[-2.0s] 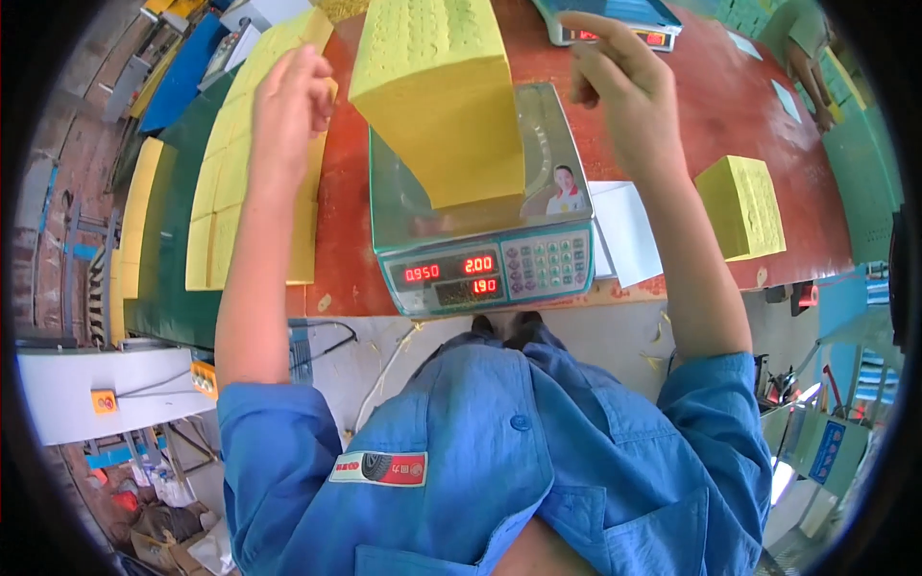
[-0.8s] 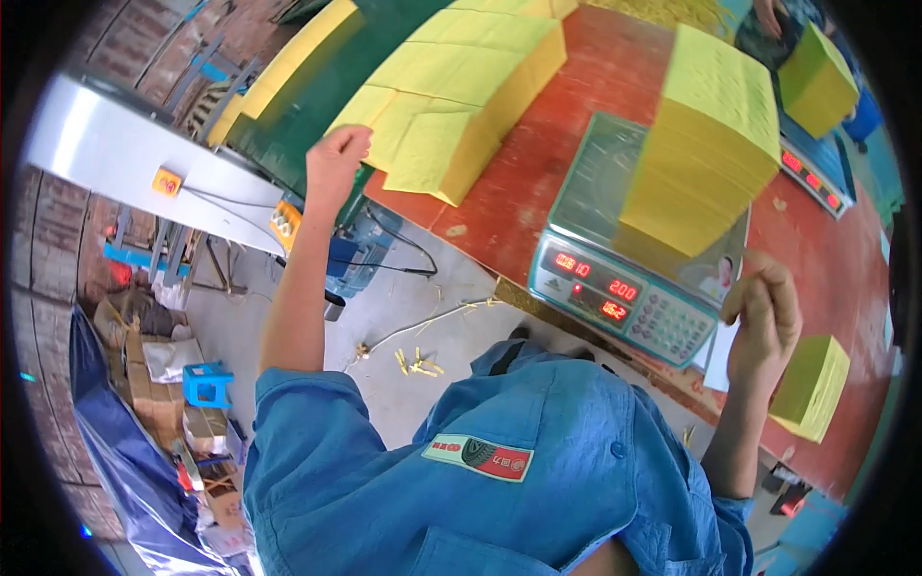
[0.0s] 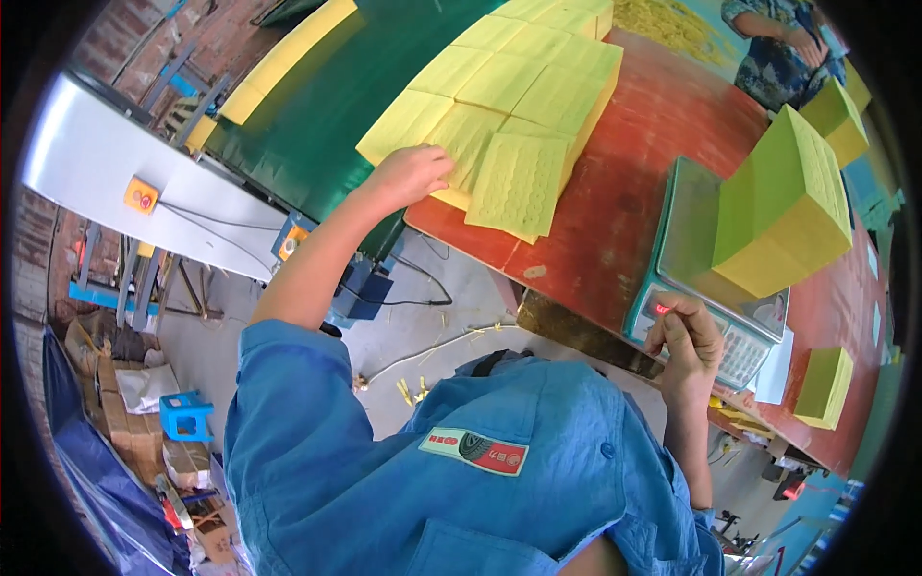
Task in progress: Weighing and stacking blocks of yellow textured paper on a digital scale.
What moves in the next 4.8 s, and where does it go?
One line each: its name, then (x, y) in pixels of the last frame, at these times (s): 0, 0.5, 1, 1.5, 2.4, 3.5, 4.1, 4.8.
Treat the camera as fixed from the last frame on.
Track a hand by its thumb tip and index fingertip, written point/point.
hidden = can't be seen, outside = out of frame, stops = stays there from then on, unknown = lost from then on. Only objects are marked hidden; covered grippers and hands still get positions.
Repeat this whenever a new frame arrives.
thin bunch of yellow paper sheets: (461, 144) (461, 129) (463, 143) (690, 109) (817, 168) (832, 180) (829, 175) hidden
left hand: (441, 187)/(442, 171) (434, 163)/(433, 158) (451, 209)/(448, 187) (629, 95)/(630, 91) (794, 137)/(782, 152) (812, 176)/(798, 135) (801, 193)/(806, 163) (637, 116)/(603, 86)
right hand: (672, 315)/(661, 299) (629, 286)/(614, 268) (466, 166)/(469, 166) (737, 171)/(729, 149) (838, 192)/(838, 178) (853, 229)/(844, 214) (835, 227)/(840, 211) (845, 287)/(839, 265)

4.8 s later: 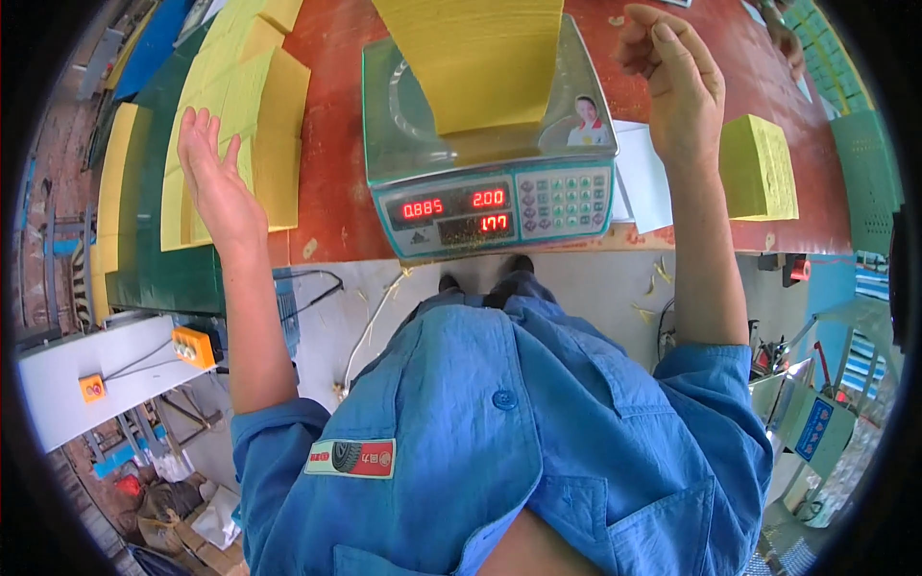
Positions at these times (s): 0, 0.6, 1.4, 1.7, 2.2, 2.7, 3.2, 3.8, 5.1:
thin bunch of yellow paper sheets: hidden hidden (209, 198) (209, 198) (203, 210) (202, 256) (211, 305) outside outside
left hand: (189, 133)/(193, 110) (202, 141)/(216, 116) (217, 244)/(207, 221) (219, 237)/(211, 224) (210, 246)/(207, 240) (222, 291)/(214, 282) (205, 329)/(216, 318) outside outside
right hand: (666, 34)/(635, 13) (634, 19)/(610, 10) (455, 153)/(436, 148) (385, 190)/(381, 184) (317, 218)/(310, 219) (238, 276)/(247, 275) (239, 323)/(233, 309) outside outside

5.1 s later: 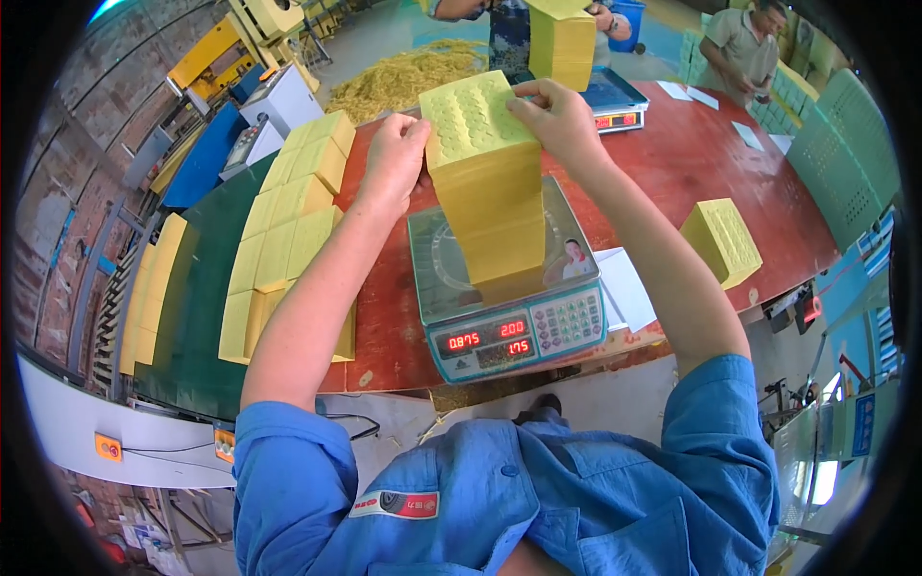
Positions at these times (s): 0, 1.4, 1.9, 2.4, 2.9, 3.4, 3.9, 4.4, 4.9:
thin bunch of yellow paper sheets: hidden hidden (478, 114) (481, 97) (488, 188) (389, 305) (334, 372) (343, 384) (238, 369)
left hand: (424, 122)/(427, 136) (352, 200)/(360, 200) (461, 165)/(463, 135) (465, 132)/(469, 128) (489, 260)/(477, 230) (351, 316)/(362, 300) (307, 393)/(297, 369) (346, 418)/(346, 397) (230, 393)/(223, 378)
right hand: (513, 105)/(521, 95) (562, 129)/(550, 136) (554, 141)/(539, 143) (579, 149)/(563, 147) (533, 225)/(505, 200) (431, 335)/(426, 308) (374, 384)/(373, 376) (380, 390)/(375, 381) (362, 410)/(351, 403)

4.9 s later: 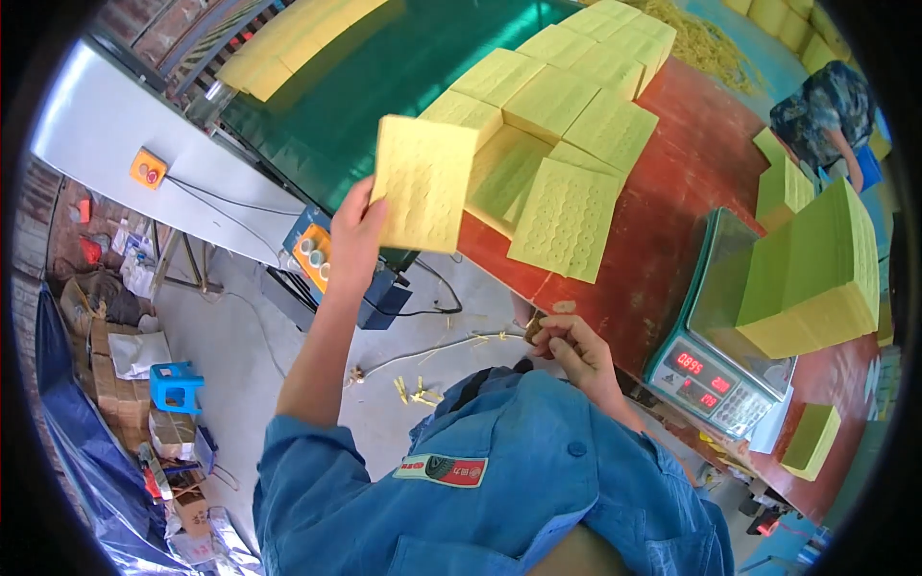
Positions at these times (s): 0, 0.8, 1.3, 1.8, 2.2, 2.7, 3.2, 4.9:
tall stack of yellow paper: (814, 274) (814, 274) (805, 258) (793, 297) (777, 320) hidden (869, 418) hidden
thin bunch of yellow paper sheets: (422, 184) (524, 157) hidden hidden hidden hidden hidden hidden
left hand: (384, 203)/(385, 178) (517, 132)/(513, 95) (847, 196)/(826, 206) (820, 231)/(797, 238) (791, 226)/(778, 238) unknown
right hand: (552, 344)/(544, 326) (681, 392)/(673, 384) (809, 256)/(792, 238) (770, 396)/(762, 379) (757, 396)/(737, 372) unknown

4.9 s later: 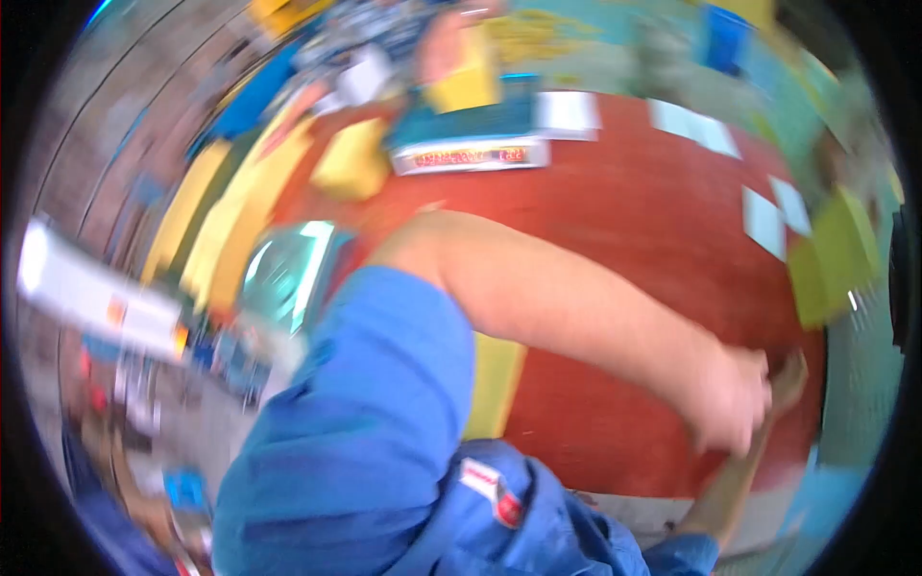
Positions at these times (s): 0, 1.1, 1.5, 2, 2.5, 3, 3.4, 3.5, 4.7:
block of yellow textured paper: (223, 282) (223, 282) (223, 282) (232, 277) (230, 323) (212, 290) (257, 256) (262, 258) (258, 277)
block of yellow textured paper: hidden (256, 226) (256, 226) (256, 226) (256, 226) (256, 226) (256, 226) (256, 226) (263, 298)
left hand: (723, 462)/(741, 453) (214, 302)/(222, 305) (215, 294)/(219, 299) (229, 269)/(227, 257) (224, 315)/(223, 298) (215, 273)/(231, 262) (271, 237)/(294, 240) (274, 242)/(293, 244) (220, 311)/(217, 295)
right hand: (790, 360)/(788, 355) (235, 359)/(231, 358) (236, 334)/(233, 334) (241, 303)/(252, 291) (251, 341)/(253, 337) (212, 318)/(220, 300) (246, 262)/(250, 246) (251, 265)/(250, 250) (236, 288)/(250, 277)

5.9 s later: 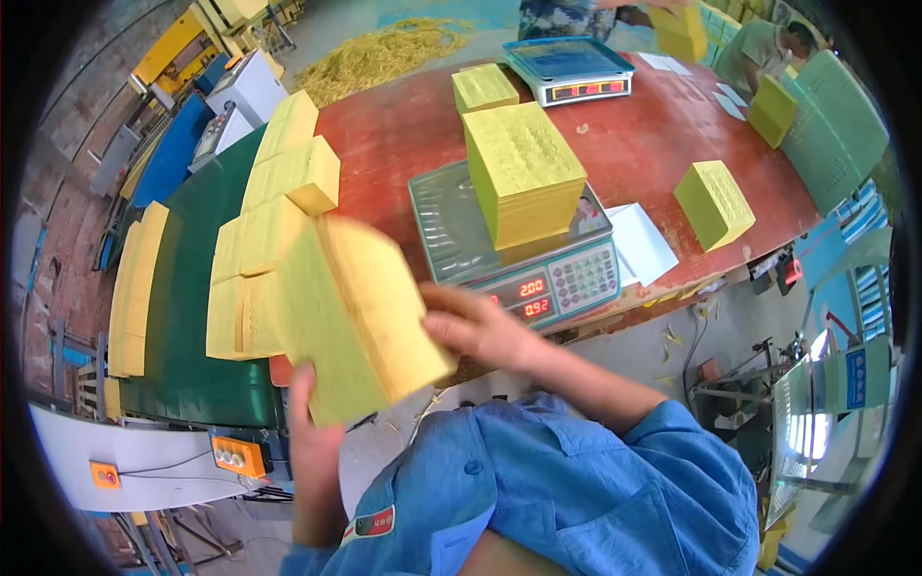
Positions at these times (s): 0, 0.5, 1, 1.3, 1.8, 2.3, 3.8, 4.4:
block of yellow textured paper: (523, 176) (523, 176) (523, 176) (523, 176) (502, 196) stops
block of yellow textured paper: (360, 320) (481, 103) (477, 116) (473, 119) (477, 111) (469, 131) (469, 131) (464, 119)
left hand: (332, 376)/(320, 346) (472, 69)/(468, 92) (458, 89)/(457, 107) (417, 118)/(436, 123) (443, 130)/(458, 125) (305, 299)/(315, 289) (464, 93)/(457, 67) (381, 107)/(397, 107)
right hand: (426, 317)/(417, 295) (554, 111)/(534, 123) (549, 122)/(530, 132) (553, 127)/(537, 123) (528, 105)/(504, 115) (647, 189)/(617, 176) (617, 198)/(595, 195) (556, 153)/(542, 145)

